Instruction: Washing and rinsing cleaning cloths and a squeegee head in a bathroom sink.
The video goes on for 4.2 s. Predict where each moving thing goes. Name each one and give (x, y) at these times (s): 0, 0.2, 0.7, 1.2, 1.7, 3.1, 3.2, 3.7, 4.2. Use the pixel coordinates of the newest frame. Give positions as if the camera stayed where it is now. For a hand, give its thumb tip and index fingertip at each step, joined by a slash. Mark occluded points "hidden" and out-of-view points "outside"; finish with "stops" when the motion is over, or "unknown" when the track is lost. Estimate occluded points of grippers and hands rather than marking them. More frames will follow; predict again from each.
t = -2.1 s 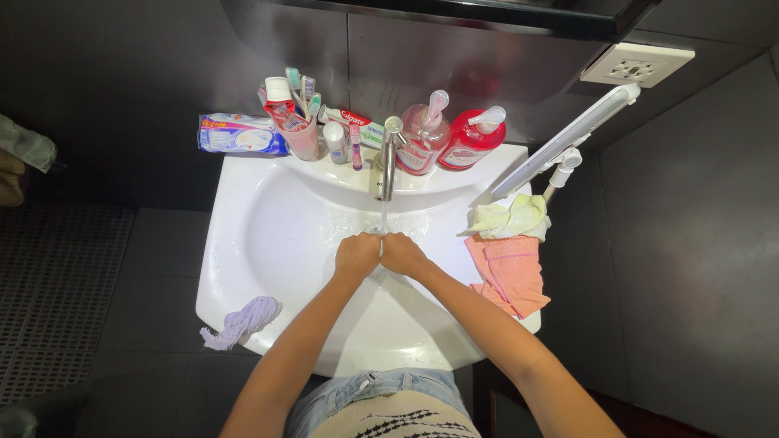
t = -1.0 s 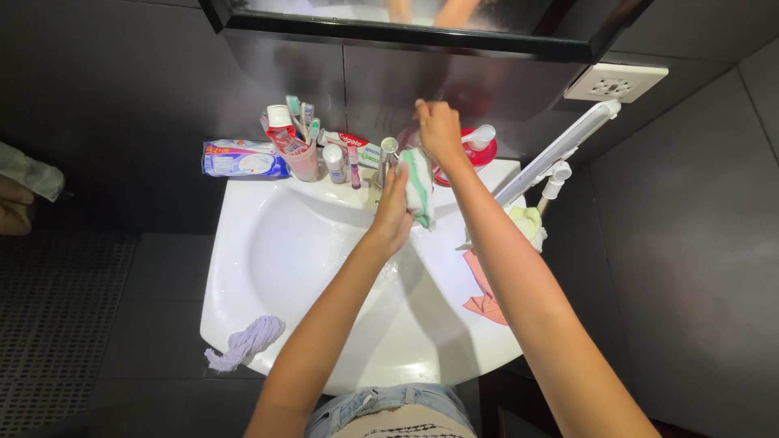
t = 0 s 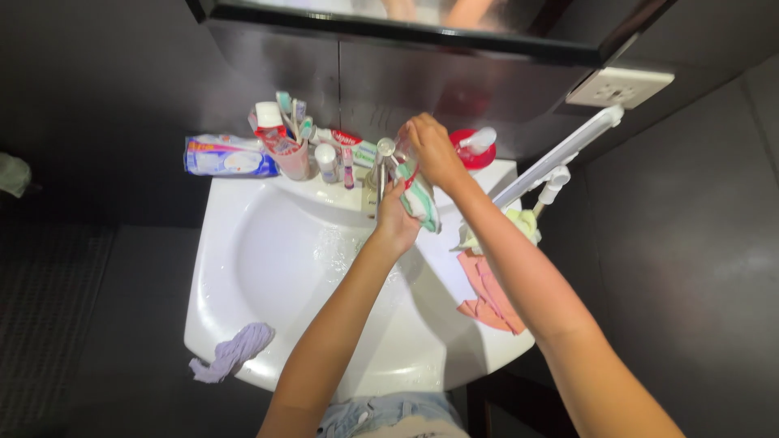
green and white striped cloth: (420, 201) (415, 200) (392, 269) (370, 273) (355, 274) (369, 270) (360, 265) (369, 269) (368, 262)
left hand: (401, 180)/(406, 171) (401, 180)/(406, 174) (400, 259)/(398, 251) (380, 266)/(372, 250) (349, 243)/(348, 250) (355, 241)/(374, 246) (344, 243)/(372, 247) (373, 253)/(375, 258) (352, 246)/(360, 256)
right hand: (409, 118)/(405, 132) (409, 112)/(408, 125) (421, 128)/(422, 119) (384, 248)/(371, 254) (360, 256)/(360, 255) (362, 259)/(363, 245) (361, 255)/(359, 240) (375, 253)/(361, 253) (368, 248)/(374, 229)

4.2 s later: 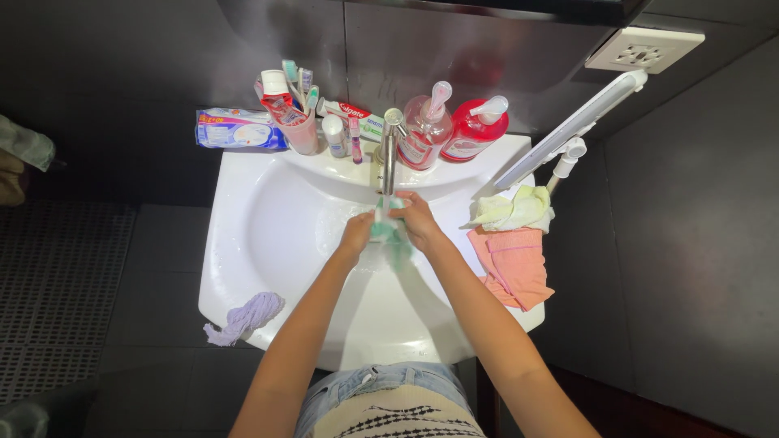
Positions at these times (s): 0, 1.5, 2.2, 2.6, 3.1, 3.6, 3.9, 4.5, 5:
green and white striped cloth: (388, 227) (382, 235) (382, 236) (372, 238) (377, 239) (388, 235) (382, 234) (380, 230) (383, 227)
left hand: (373, 211)/(380, 223) (374, 205)/(380, 221) (374, 227)/(379, 227) (369, 225)/(366, 222) (368, 216)/(377, 218) (396, 212)/(393, 221) (370, 208)/(375, 204) (387, 251)/(388, 221) (384, 243)/(377, 219)
right hand: (389, 212)/(394, 194) (378, 215)/(368, 218) (385, 233)/(374, 219) (397, 223)/(395, 231) (372, 215)/(371, 217) (393, 216)/(377, 220) (387, 212)/(376, 225) (374, 211)/(379, 215) (405, 224)/(408, 215)

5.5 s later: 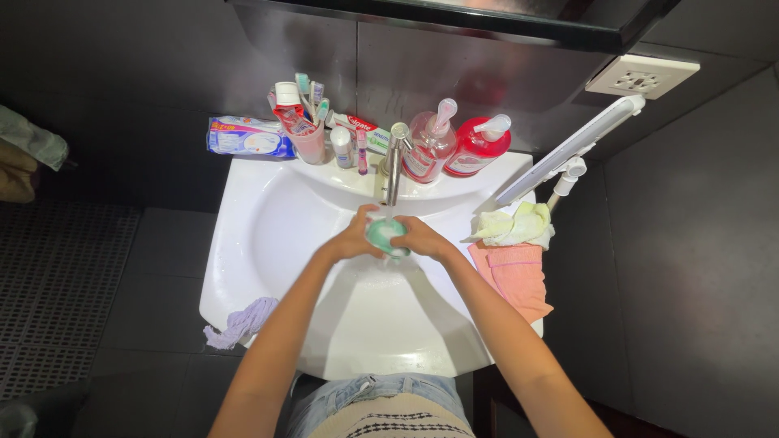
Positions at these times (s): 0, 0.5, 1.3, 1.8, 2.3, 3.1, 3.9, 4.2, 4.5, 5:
green and white striped cloth: (387, 236) (382, 244) (375, 248) (386, 249) (382, 229) (390, 279) (381, 258) (384, 261) (386, 267) (377, 249)
left hand: (384, 258)/(378, 209) (390, 256)/(386, 232) (376, 245)/(389, 247) (389, 273)/(384, 262) (380, 243)/(371, 229) (389, 291)/(406, 286) (374, 265)/(376, 264) (375, 261)/(376, 262) (382, 261)/(379, 260) (381, 278)/(374, 259)
right hand: (393, 245)/(386, 231) (390, 257)/(373, 234) (386, 241)/(380, 233) (397, 247)/(391, 230) (379, 246)/(378, 231) (391, 271)/(373, 261) (387, 264)/(389, 264) (385, 270)/(382, 268) (385, 287)/(393, 275) (406, 172)/(403, 168)

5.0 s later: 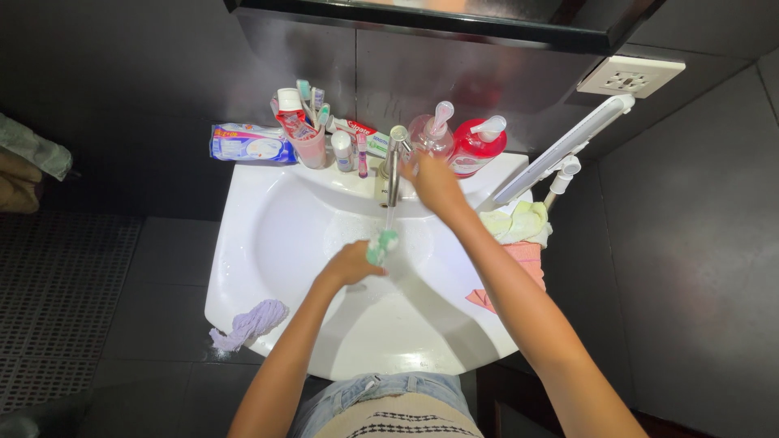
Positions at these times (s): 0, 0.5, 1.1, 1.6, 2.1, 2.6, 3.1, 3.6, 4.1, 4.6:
green and white striped cloth: (381, 247) (358, 237) (422, 251) (551, 278) (555, 273) (496, 255) (417, 320) (315, 325) (283, 304) (263, 308)
long-handled gray and white squeegee: (562, 151) (562, 151) (557, 142) (587, 157) (697, 179) (682, 223) (514, 289) (422, 339) (370, 330) (362, 336)
chrome faucet handle: (403, 140) (402, 136) (395, 112) stops
left hand: (385, 275)/(378, 257) (372, 261)/(362, 248) (431, 279)/(421, 262) (533, 293)/(547, 274) (542, 291)/(546, 275) (513, 274)/(505, 251) (443, 342)/(429, 311) (357, 347)/(340, 319) (321, 327)/(302, 301) (304, 330)/(287, 306)
right hand: (409, 171)/(406, 167) (393, 139)/(402, 152) (538, 179)/(542, 188) (562, 188)/(572, 180) (647, 209)/(649, 205) (632, 249)/(634, 245) (491, 313)/(490, 301) (405, 342)/(407, 340) (357, 340)/(361, 336) (386, 315)/(363, 313)

